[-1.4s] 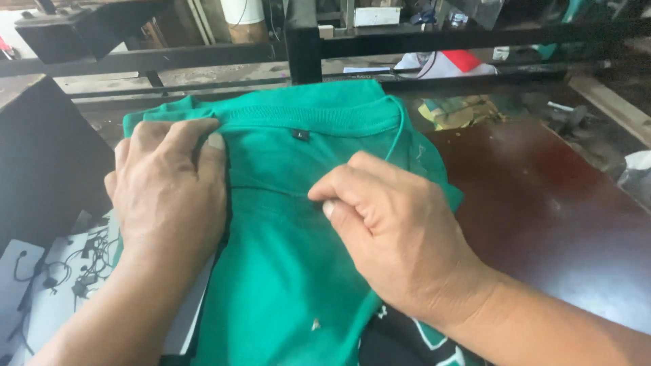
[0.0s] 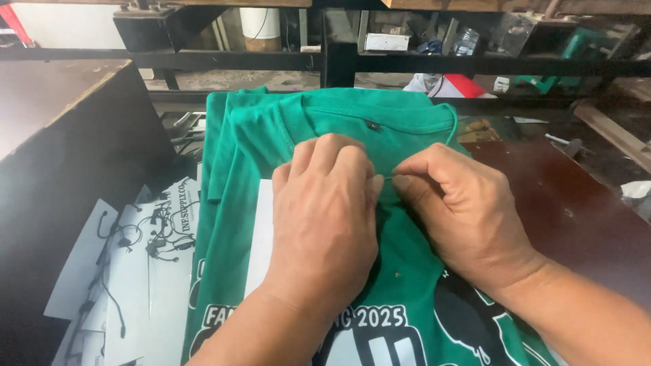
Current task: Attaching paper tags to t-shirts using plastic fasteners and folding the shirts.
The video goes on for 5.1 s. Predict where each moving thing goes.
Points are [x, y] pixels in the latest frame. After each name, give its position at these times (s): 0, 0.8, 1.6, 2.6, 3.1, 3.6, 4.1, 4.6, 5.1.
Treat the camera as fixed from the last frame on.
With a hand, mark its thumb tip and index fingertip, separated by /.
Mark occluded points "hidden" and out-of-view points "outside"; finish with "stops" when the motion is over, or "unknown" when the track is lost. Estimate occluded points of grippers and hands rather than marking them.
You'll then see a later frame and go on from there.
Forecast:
white paper hang tag with black string fastener: [264, 236] [271, 241] hidden [318, 202] [324, 203] [362, 214] [383, 217] [343, 219] [337, 240]
left hand: [374, 178]/[362, 184] [225, 183]/[222, 172] [293, 165]/[280, 197] [306, 191]/[308, 160] [315, 218]/[311, 173] [383, 214]/[341, 125] [379, 157]/[385, 134] [299, 132]/[298, 115] [346, 153]/[329, 170]
right hand: [397, 174]/[397, 182] [392, 155]/[389, 151] [352, 151]/[340, 140] [327, 189]/[325, 181] [393, 128]/[381, 144] [416, 108]/[416, 113] [384, 130]/[388, 141] [398, 175]/[391, 148] [345, 199]/[353, 221]

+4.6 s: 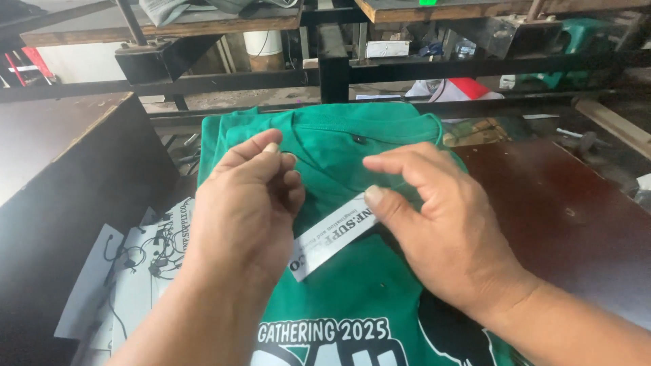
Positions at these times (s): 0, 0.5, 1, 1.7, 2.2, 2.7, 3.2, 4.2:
white paper hang tag with black string fastener: [334, 234] [324, 256] [342, 255] [344, 253] [346, 251] [252, 306] [247, 336] hidden
left hand: [282, 153]/[283, 137] [325, 172]/[310, 189] [344, 168]/[356, 204] [337, 178]/[346, 197] [250, 151]/[275, 165] [79, 205]/[99, 171] [309, 163]/[320, 169] [362, 143]/[362, 145]
right hand: [377, 190]/[370, 164] [329, 215]/[337, 237] [362, 178]/[362, 199] [367, 198]/[365, 213] [371, 228]/[367, 194] [380, 221]/[369, 202] [381, 165]/[369, 142] [365, 139]/[373, 151]

